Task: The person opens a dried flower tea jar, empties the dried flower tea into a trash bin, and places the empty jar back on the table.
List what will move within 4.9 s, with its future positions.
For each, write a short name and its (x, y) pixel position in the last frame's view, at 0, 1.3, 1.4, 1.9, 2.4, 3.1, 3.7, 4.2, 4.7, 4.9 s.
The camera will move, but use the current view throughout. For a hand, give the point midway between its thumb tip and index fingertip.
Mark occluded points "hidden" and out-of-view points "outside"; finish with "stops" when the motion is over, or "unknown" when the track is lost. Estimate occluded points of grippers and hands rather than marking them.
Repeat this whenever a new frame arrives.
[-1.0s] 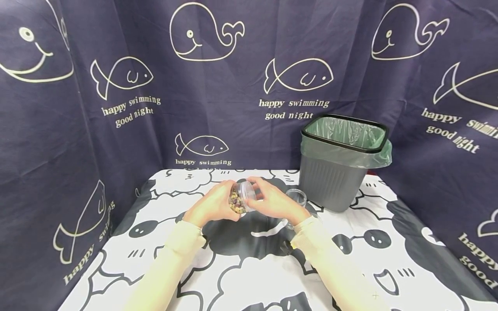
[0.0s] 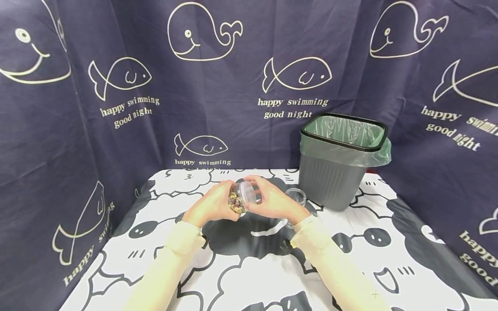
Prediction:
clear plastic tea jar: (237, 198) (234, 197) (234, 197) (232, 194) (231, 190) (228, 187) stops
wide translucent jar lid: (250, 194) (250, 193) (250, 193) (252, 192) (253, 193) (253, 206) (254, 214) (254, 217) stops
dried flower tea: (235, 202) (233, 202) (231, 201) (230, 198) (228, 195) (227, 191) stops
left hand: (241, 204) (240, 203) (239, 202) (236, 200) (234, 196) (230, 194) stops
right hand: (250, 192) (251, 193) (252, 193) (253, 192) (255, 193) (254, 206) (253, 213) (254, 217) stops

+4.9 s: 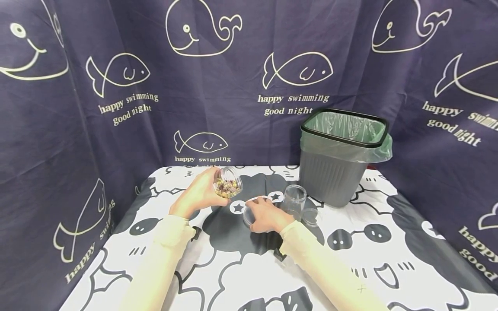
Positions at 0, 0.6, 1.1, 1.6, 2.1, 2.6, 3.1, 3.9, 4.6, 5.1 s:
clear plastic tea jar: (227, 183) (227, 183) (228, 184) (227, 183) (226, 182) (227, 182) (232, 176) (260, 146) (282, 127) (299, 113)
dried flower tea: (226, 187) (226, 188) (226, 188) (226, 187) (225, 186) (226, 187) (231, 181) (259, 151) (280, 131) (296, 117)
left hand: (230, 189) (230, 188) (230, 188) (229, 187) (228, 188) (230, 189) (234, 182) (262, 153) (284, 132) (300, 119)
right hand: (253, 217) (254, 220) (254, 220) (254, 220) (254, 217) (256, 201) (277, 184) (311, 176) (339, 167) (355, 159)

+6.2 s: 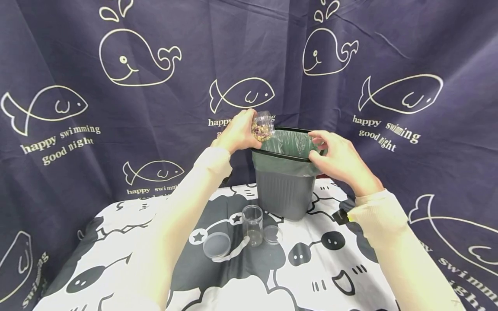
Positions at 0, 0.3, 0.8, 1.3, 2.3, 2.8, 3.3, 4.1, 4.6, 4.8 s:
clear plastic tea jar: (262, 126) (263, 126) (267, 129) (266, 129) (270, 130) (273, 130) (277, 131) stops
dried flower tea: (260, 131) (261, 131) (264, 134) (263, 135) (266, 136) (269, 137) (272, 138) (273, 139) (278, 146) hidden
left hand: (263, 131) (264, 130) (267, 131) (264, 129) (268, 127) (272, 124) (277, 124) stops

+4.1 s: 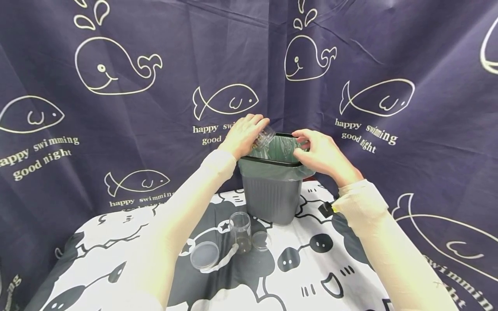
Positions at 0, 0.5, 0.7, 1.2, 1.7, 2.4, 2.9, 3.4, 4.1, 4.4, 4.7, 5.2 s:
right hand: (301, 142) (297, 141) (296, 140) (285, 138) (277, 140) (278, 141) (280, 140) (282, 141) (280, 142) (282, 142) (283, 142) (280, 138)

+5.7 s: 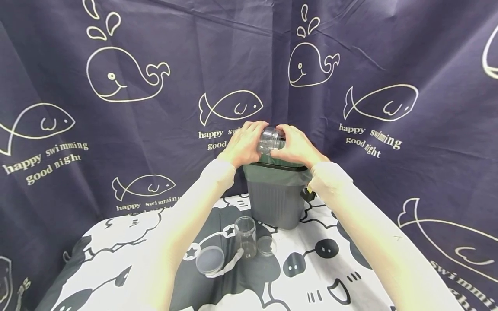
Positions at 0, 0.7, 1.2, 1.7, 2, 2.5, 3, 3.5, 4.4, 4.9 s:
clear plastic tea jar: (270, 140) (260, 136) (241, 132) (214, 142) (200, 152) (179, 177) (172, 209) (173, 230) (176, 245) (178, 248)
left hand: (267, 139) (262, 136) (244, 133) (217, 145) (203, 155) (185, 181) (180, 212) (181, 232) (182, 249) (184, 252)
right hand: (280, 140) (279, 137) (268, 137) (252, 146) (244, 154) (229, 172) (215, 188) (206, 209) (205, 249) (206, 252)

